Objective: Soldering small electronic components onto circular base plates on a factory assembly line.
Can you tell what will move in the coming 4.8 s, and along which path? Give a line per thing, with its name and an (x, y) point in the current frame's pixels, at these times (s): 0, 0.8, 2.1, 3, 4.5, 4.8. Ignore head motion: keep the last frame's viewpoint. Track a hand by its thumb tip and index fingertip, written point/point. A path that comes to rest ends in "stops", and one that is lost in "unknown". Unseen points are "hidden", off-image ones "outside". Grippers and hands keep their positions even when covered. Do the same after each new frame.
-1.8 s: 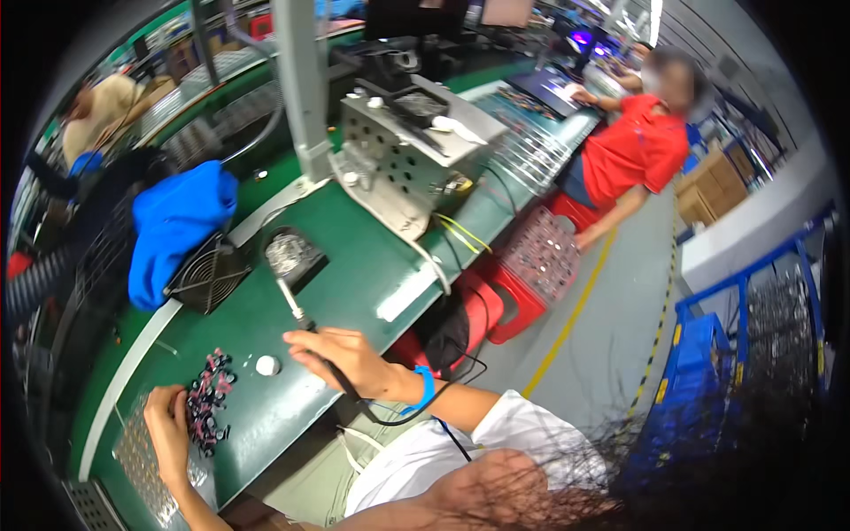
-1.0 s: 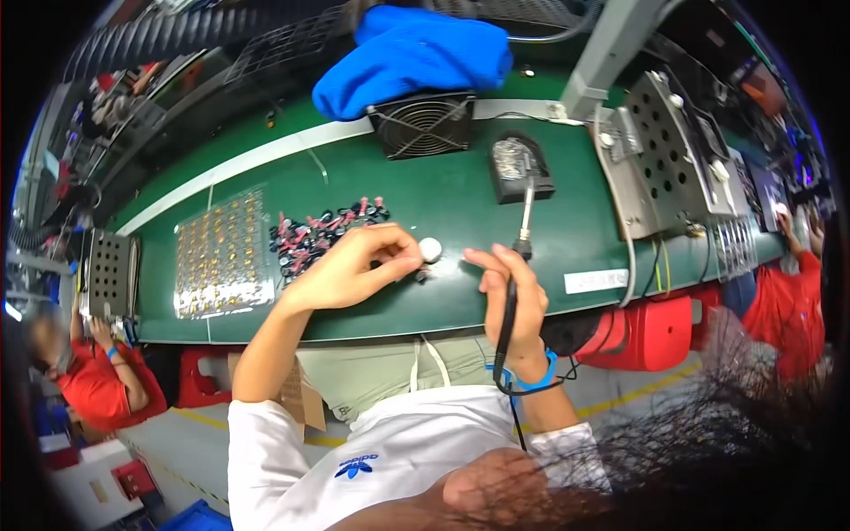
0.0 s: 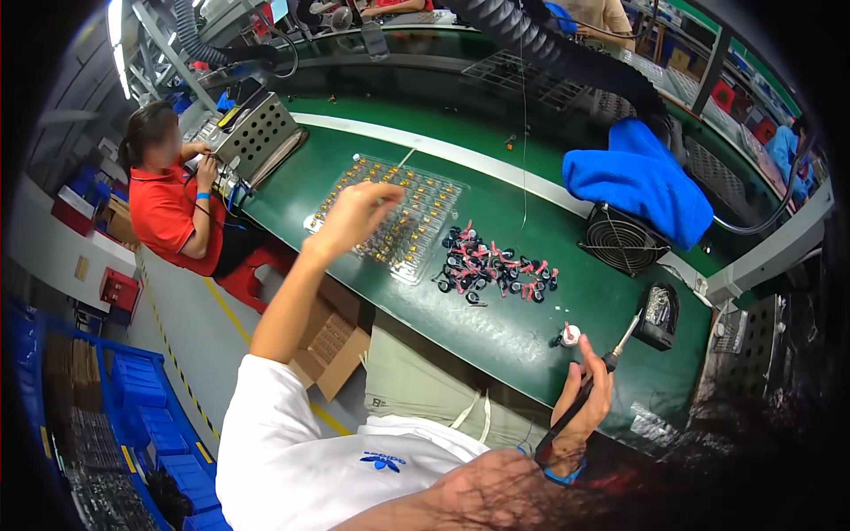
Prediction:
black-handled soldering iron: (599, 374) (577, 373) (585, 413) (574, 412) stops
left hand: (395, 205)/(400, 195) (365, 195)/(377, 186) (552, 334)/(570, 325) (550, 338)/(566, 330) stops
right hand: (574, 367)/(583, 344) (552, 364)/(580, 349) (573, 410)/(595, 392) (565, 407)/(583, 393) stops

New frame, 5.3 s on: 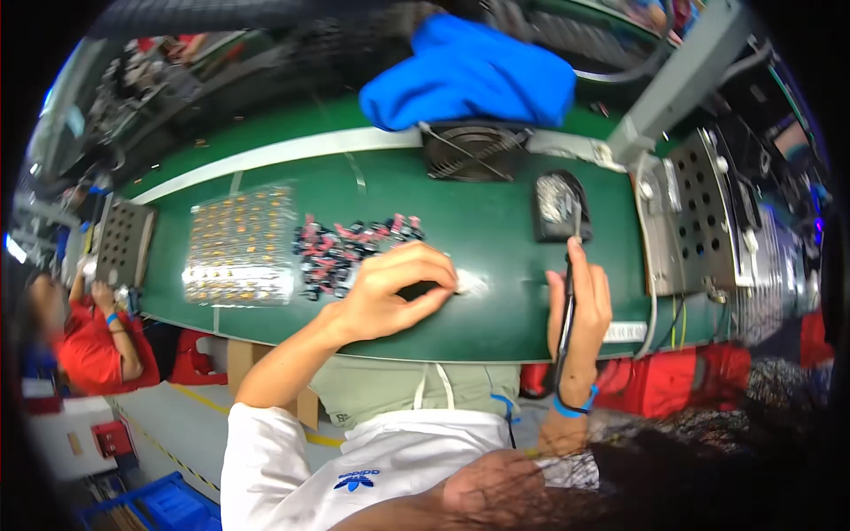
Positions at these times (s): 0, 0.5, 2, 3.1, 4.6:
black-handled soldering iron: (571, 272) (536, 308) (539, 312) (524, 306) (530, 318)
round black component with red wires: (373, 215) (302, 147) hidden hidden hidden
small gold circuit board: (380, 203) (309, 143) hidden hidden hidden
small gold circuit board: hidden hidden hidden (250, 205) (315, 214)
left hand: (446, 291)/(450, 284) (311, 148)/(313, 132) (452, 282)/(471, 258) (248, 220)/(246, 204) (312, 225)/(307, 198)
right hand: (557, 275)/(576, 238) (510, 304)/(532, 267) (510, 314)/(526, 283) (485, 316)/(495, 289) (497, 319)/(510, 295)

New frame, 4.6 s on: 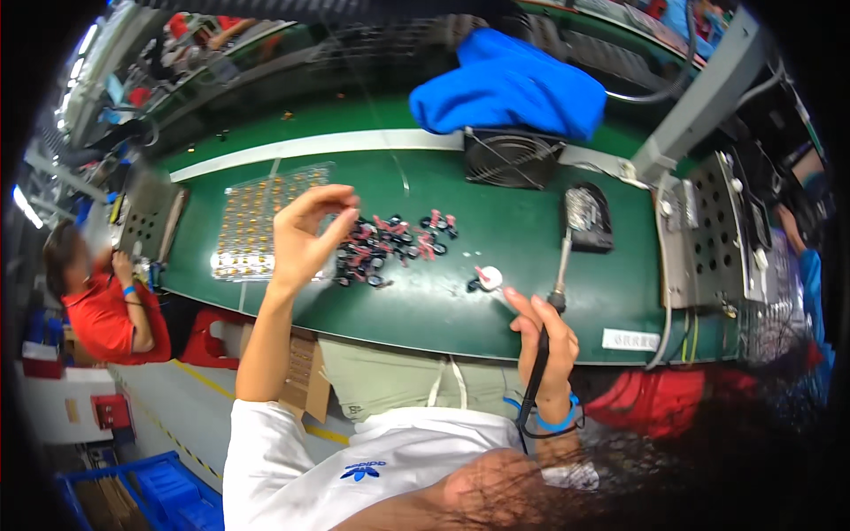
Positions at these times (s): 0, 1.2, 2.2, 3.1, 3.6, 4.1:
black-handled soldering iron: (551, 319) (530, 347) (531, 348) (597, 274) (552, 308) (544, 306)
small gold circuit board: (355, 206) (483, 270) (486, 274) (472, 266) hidden hidden
left hand: (351, 216)/(348, 189) (483, 277)/(489, 256) (479, 281)/(495, 263) (458, 271)/(466, 261) (386, 201)/(395, 182) (409, 223)/(415, 201)
right hand: (519, 318)/(534, 295) (520, 346)/(533, 322) (521, 350)/(535, 324) (587, 289)/(600, 254) (528, 310)/(553, 277) (522, 314)/(540, 281)

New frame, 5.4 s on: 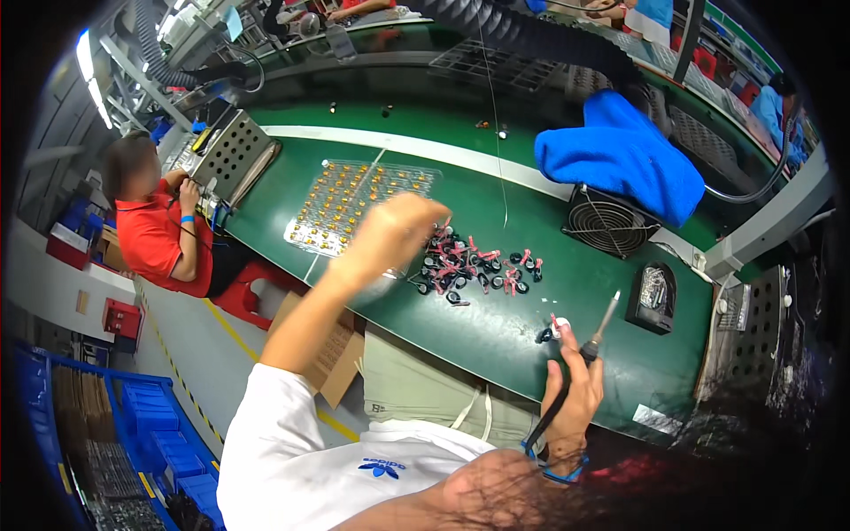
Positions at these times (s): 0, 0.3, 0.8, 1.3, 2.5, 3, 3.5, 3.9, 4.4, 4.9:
black-handled soldering iron: (580, 365) (589, 365) (590, 370) (589, 398) (576, 399) (575, 398) (573, 400) (593, 389) (623, 368) (587, 372)
round black component with red wires: (545, 335) (545, 335) (545, 335) (545, 335) (545, 335) (545, 335) (545, 335) (547, 329) (463, 189) hidden
small gold circuit board: hidden (379, 171) (417, 188) (558, 303) (552, 317) (552, 318) (551, 318) (552, 314) (467, 193) hidden
left hand: (431, 222)/(444, 211) (370, 174)/(377, 164) (411, 194)/(419, 183) (546, 307)/(556, 299) (547, 325)/(556, 312) (545, 324)/(559, 310) (544, 325)/(559, 313) (544, 320)/(559, 308) (464, 197)/(473, 183) (483, 252)/(493, 238)
right hand: (555, 363)/(562, 349) (561, 363)/(575, 345) (558, 361)/(579, 341) (580, 396)/(601, 372) (567, 394)/(585, 375) (568, 397)/(587, 376) (566, 397)/(584, 377) (583, 390)/(603, 369) (605, 362)/(636, 336) (570, 362)/(599, 336)

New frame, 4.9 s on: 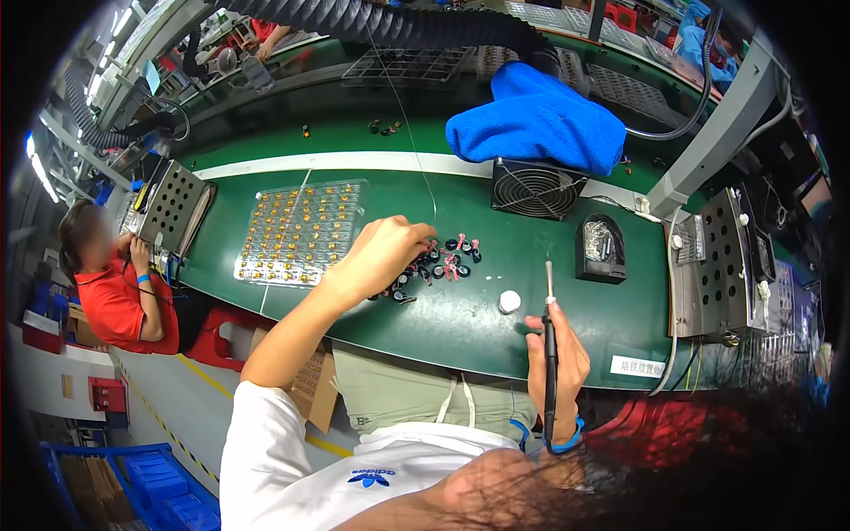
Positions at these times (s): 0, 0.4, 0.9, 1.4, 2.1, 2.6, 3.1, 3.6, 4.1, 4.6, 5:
black-handled soldering iron: (550, 339) (551, 336) (558, 334) (540, 330) (550, 332) (565, 349) (549, 365) (546, 362) (541, 363) (547, 364) (549, 365)
round black component with red wires: (430, 243) (431, 234) (499, 307) stops
small gold circuit board: hidden hidden hidden hidden (313, 184) (464, 247) (502, 290) stops
left hand: (422, 248)/(429, 232) (424, 242)/(431, 223) (494, 301)/(504, 295) (406, 232)/(408, 220) (308, 193)/(312, 176) (455, 255)/(462, 245) (495, 297)/(501, 287) stops
right hand: (531, 333)/(552, 301) (531, 337)/(556, 306) (532, 334)/(539, 318) (514, 341)/(517, 316) (511, 341)/(526, 312) (541, 360)/(558, 324) (542, 360)/(557, 339) (538, 361)/(553, 341) (533, 361)/(547, 341) (538, 364)/(553, 342) (541, 366)/(556, 344)

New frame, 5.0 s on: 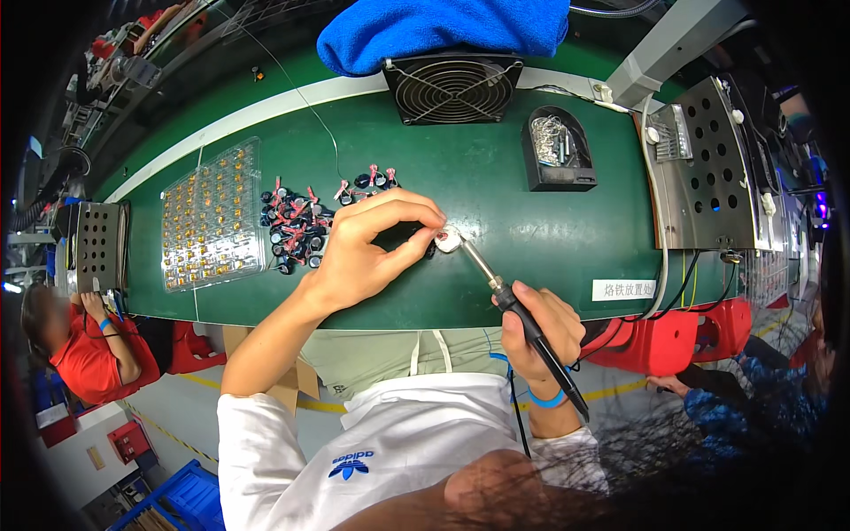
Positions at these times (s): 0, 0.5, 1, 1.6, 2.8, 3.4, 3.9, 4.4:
black-handled soldering iron: (515, 308) (509, 308) (505, 307) (508, 308) (530, 300) (512, 309) stops
left hand: (426, 234)/(435, 222) (430, 236)/(434, 223) (427, 236)/(433, 224) (429, 236)/(435, 225) (432, 230)/(442, 217) (434, 231)/(452, 205) stops
right hand: (505, 310)/(520, 280) (501, 310)/(514, 278) (494, 307)/(507, 278) (499, 307)/(512, 278) (513, 309)/(531, 277) (500, 315)/(514, 288) (499, 314)/(513, 288) (501, 314)/(507, 291)

